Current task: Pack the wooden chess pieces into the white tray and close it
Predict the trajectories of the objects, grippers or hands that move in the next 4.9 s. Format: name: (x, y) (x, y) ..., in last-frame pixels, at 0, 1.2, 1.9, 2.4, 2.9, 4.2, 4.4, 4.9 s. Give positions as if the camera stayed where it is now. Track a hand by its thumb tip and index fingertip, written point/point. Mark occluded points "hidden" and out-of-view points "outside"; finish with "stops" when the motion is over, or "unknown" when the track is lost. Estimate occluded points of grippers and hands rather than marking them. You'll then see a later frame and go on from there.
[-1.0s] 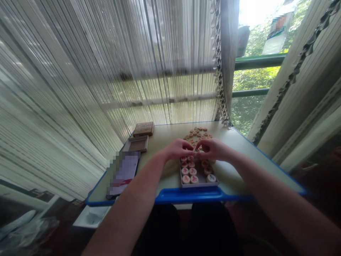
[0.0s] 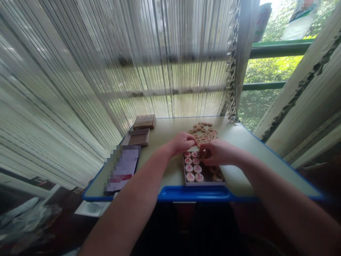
left hand: (192, 143)/(197, 146) (193, 145)/(198, 147) (193, 145)/(198, 147) (193, 145)/(198, 147) (186, 136)/(186, 135) (186, 133)/(185, 131) (187, 131)/(189, 130) (193, 135)/(195, 140)
right hand: (205, 161)/(203, 158) (205, 161)/(201, 157) (205, 159)/(201, 156) (204, 158)/(201, 157) (211, 135)/(210, 134) (207, 133)/(204, 133) (210, 131)/(207, 134) (202, 138)/(200, 134)

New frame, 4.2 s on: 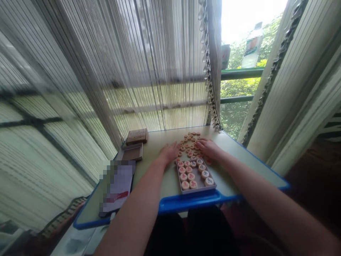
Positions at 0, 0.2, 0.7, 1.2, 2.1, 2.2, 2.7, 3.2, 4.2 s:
round wooden chess piece, black character: hidden hidden hidden hidden hidden hidden (190, 148) (189, 146) (195, 161)
left hand: (179, 145)/(178, 142) (179, 143)/(181, 142) (185, 146)/(187, 150) (184, 143)/(185, 150) (186, 145)/(188, 145) (186, 147)/(188, 146) (185, 148)/(189, 147) (191, 146)/(192, 144) (192, 148)/(192, 156)
right hand: (197, 143)/(195, 143) (200, 141)/(198, 144) (194, 147)/(192, 144) (193, 147)/(191, 148) (193, 146)/(192, 145) (192, 146)/(190, 145) (192, 148)/(190, 149) (191, 143)/(191, 147) (195, 162)/(192, 158)

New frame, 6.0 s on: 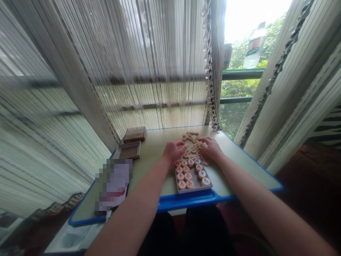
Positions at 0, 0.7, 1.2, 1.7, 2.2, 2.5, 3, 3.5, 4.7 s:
round wooden chess piece, black character: hidden (199, 137) (198, 136) (199, 134) (198, 134) (199, 136) (193, 161) (193, 170) (193, 171)
left hand: (187, 144)/(186, 147) (195, 141)/(197, 140) (199, 134)/(196, 134) (199, 134)/(199, 132) (199, 134)/(198, 131) (199, 136)/(199, 132) (187, 144)/(186, 146) (185, 147)/(184, 145) (186, 148)/(186, 143)
right hand: (202, 143)/(199, 141) (202, 136)/(199, 135) (198, 137)/(197, 135) (199, 136)/(198, 133) (197, 136)/(198, 135) (198, 138)/(198, 135) (195, 165)/(192, 160) (195, 176)/(193, 173) (197, 176)/(195, 173)

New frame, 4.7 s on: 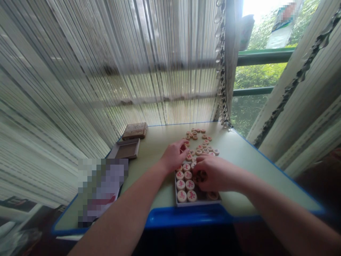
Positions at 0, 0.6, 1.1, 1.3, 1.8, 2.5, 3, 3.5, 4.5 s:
left hand: (189, 150)/(190, 143) (190, 149)/(191, 146) (188, 149)/(189, 148) (184, 148)/(186, 147) (178, 150)/(184, 147) (181, 152)/(182, 151) (179, 153)/(178, 149) (179, 151)/(180, 148) (181, 150)/(181, 149)
right hand: (201, 185)/(199, 181) (200, 181)/(198, 179) (198, 178)/(198, 177) (202, 151)/(199, 146) (197, 153)/(194, 152) (195, 142)/(191, 141) (200, 151)/(197, 149) (205, 144)/(204, 145) (208, 158)/(205, 154)

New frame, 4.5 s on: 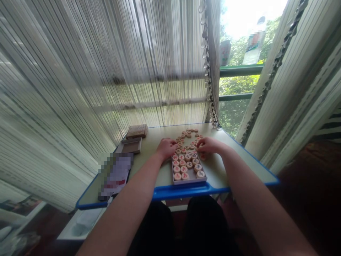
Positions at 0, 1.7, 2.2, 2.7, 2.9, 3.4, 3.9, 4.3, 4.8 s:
round wooden chess piece, black character: (197, 148) (188, 161) (188, 160) (187, 146) (187, 146) (189, 159) stops
left hand: (177, 145)/(177, 145) (182, 144)/(184, 143) (184, 145)/(185, 145) (187, 146)/(188, 145) (186, 147)/(188, 145) (179, 156)/(187, 158) (180, 157)/(188, 161) stops
right hand: (198, 151)/(197, 148) (191, 166)/(190, 166) (190, 165)/(189, 164) (187, 149)/(187, 146) (187, 151)/(187, 146) (191, 165)/(190, 160) stops

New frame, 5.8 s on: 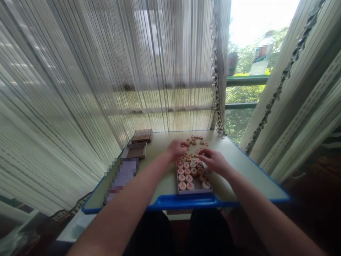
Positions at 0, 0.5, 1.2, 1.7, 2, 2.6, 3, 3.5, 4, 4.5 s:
round wooden chess piece: hidden (198, 152) (198, 152) (198, 153) (198, 153) (199, 150) (199, 148) (199, 146) (202, 176) (200, 183)
left hand: (186, 148)/(190, 147) (197, 148)/(199, 148) (198, 153)/(197, 153) (198, 154)/(198, 153) (198, 154)/(198, 153) (197, 153)/(198, 149) (200, 151)/(201, 148) (201, 150)/(200, 147) (193, 171)/(194, 170) (197, 184)/(198, 183)
right hand: (199, 155)/(198, 156) (201, 153)/(198, 152) (202, 153)/(200, 153) (199, 155)/(199, 153) (198, 155)/(198, 153) (200, 152)/(199, 151) (200, 150)/(201, 149) (201, 150)/(201, 148) (202, 179)/(201, 174) (203, 188)/(198, 181)

